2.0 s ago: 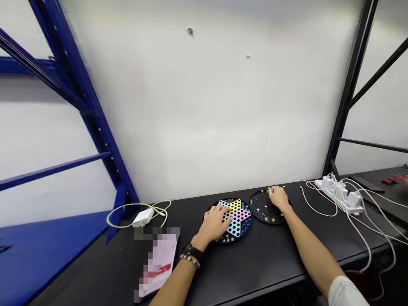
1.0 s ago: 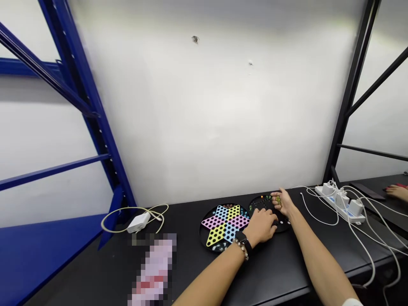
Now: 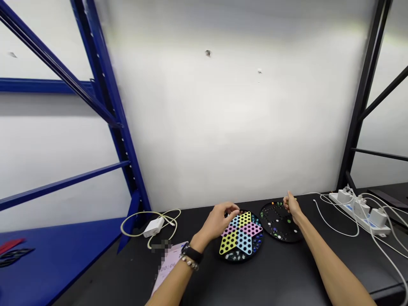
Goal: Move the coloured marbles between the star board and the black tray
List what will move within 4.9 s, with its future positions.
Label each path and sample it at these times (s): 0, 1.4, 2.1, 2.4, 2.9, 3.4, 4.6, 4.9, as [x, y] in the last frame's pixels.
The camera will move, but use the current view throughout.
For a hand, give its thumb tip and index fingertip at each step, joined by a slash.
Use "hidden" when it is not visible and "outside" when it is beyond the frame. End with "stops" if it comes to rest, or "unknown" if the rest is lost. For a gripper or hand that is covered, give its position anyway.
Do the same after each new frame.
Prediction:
left hand: [238, 209]/[239, 212] [210, 230]/[211, 229] [220, 227]/[221, 232] [220, 228]/[221, 231] [220, 228]/[221, 233] [222, 227]/[222, 233] stops

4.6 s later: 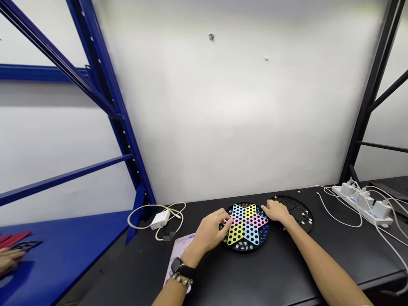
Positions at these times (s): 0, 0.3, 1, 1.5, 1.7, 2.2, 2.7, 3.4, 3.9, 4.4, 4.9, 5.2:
left hand: [232, 219]/[231, 225] [232, 219]/[230, 227] [231, 219]/[230, 226] [231, 219]/[230, 226] [231, 219]/[230, 226] [232, 219]/[230, 226] [220, 210]/[223, 217] [225, 212]/[224, 223] [224, 217]/[227, 217] [217, 216]/[223, 211] [219, 212]/[224, 212] [216, 210]/[221, 210]
right hand: [263, 205]/[268, 210] [260, 206]/[263, 211] [263, 202]/[268, 212] [280, 204]/[288, 213] [278, 215]/[284, 225] [277, 221]/[286, 233] [217, 206]/[221, 212] [231, 206]/[232, 206] [230, 217]/[230, 207] [230, 209]/[233, 198] [273, 198]/[270, 198] [240, 204]/[237, 206]

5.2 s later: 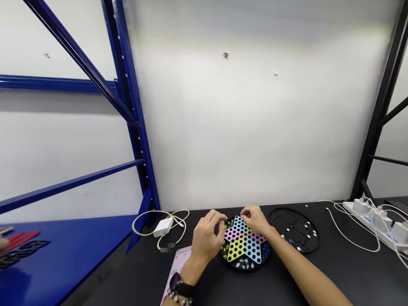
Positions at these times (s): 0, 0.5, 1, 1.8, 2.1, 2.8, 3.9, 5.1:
round black tray lid with printed top: [293, 229] [293, 229] [292, 224] [248, 240] [246, 240] [245, 241] [247, 239] [293, 222]
left hand: [221, 221]/[226, 222] [221, 221]/[226, 223] [223, 222]/[228, 224] [228, 237]/[226, 227] [240, 245]/[231, 228] [246, 248]/[233, 227] [234, 233]/[229, 219] [235, 228]/[235, 220]
right hand: [245, 215]/[242, 217] [242, 223]/[240, 222] [288, 235]/[286, 237] [261, 213]/[259, 215] [252, 227]/[251, 217] [247, 242]/[247, 222] [258, 223]/[260, 214] [265, 222]/[263, 219]

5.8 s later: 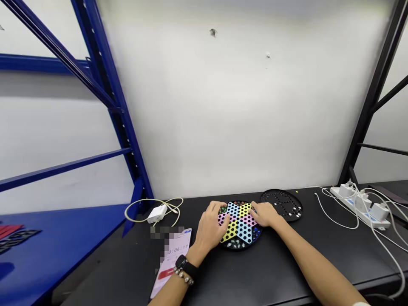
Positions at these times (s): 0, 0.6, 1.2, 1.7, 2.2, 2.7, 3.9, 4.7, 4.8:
round star-pattern Chinese checkers board: [238, 224] [238, 224] [238, 224] [238, 224] [238, 224] [239, 225] [244, 239] stops
left hand: [226, 214]/[227, 208] [226, 215]/[228, 209] [226, 214]/[228, 210] [227, 214]/[228, 209] [228, 214]/[229, 210] [228, 219]/[229, 212] [230, 223]/[231, 214] stops
right hand: [250, 209]/[253, 210] [255, 209]/[258, 216] [266, 198]/[268, 204] [249, 211]/[255, 219] [252, 203]/[258, 217] [261, 202]/[260, 201] [249, 212]/[256, 219] [266, 195]/[268, 208] [269, 196]/[272, 206]

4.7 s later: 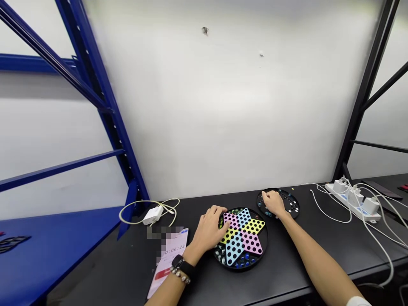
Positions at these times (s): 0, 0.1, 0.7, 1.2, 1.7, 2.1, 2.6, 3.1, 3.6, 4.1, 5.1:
left hand: [227, 221]/[228, 212] [227, 221]/[228, 212] [226, 221]/[228, 213] [227, 221]/[228, 213] [227, 221]/[228, 215] [228, 224]/[228, 220] [228, 224]/[229, 217] [227, 222]/[225, 221] [227, 222]/[225, 230] stops
right hand: [262, 193]/[265, 206] [265, 194]/[268, 204] [248, 209]/[250, 213] [245, 209]/[255, 219] [265, 191]/[269, 202] [244, 218]/[247, 212] [241, 223]/[248, 216] [231, 219]/[234, 214] [231, 213]/[237, 219] [232, 212]/[243, 220] [232, 213]/[243, 219]

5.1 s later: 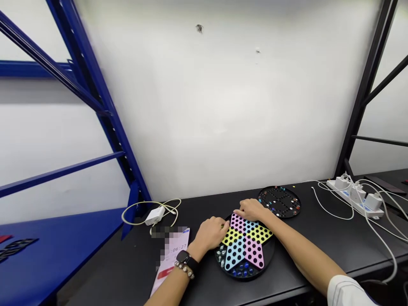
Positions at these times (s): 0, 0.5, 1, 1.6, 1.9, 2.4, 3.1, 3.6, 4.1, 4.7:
round star-pattern Chinese checkers board: [245, 242] [245, 245] [246, 244] [246, 244] [246, 244] [246, 244] [246, 244] [246, 244] [247, 245] [236, 215]
left hand: [229, 221]/[226, 231] [229, 222]/[225, 230] [231, 215]/[225, 228] [276, 205]/[272, 202] [264, 200]/[264, 200] [250, 215]/[252, 215] [260, 215]/[252, 213] [265, 206]/[266, 204] [247, 248]/[254, 223] [220, 213]/[215, 214]
right hand: [233, 212]/[243, 217] [236, 208]/[247, 218] [260, 186]/[266, 200] [278, 181]/[275, 192] [272, 183]/[271, 194] [271, 184]/[272, 195] [270, 184]/[271, 195] [270, 184]/[271, 195] [251, 196]/[256, 200] [245, 213]/[251, 206]

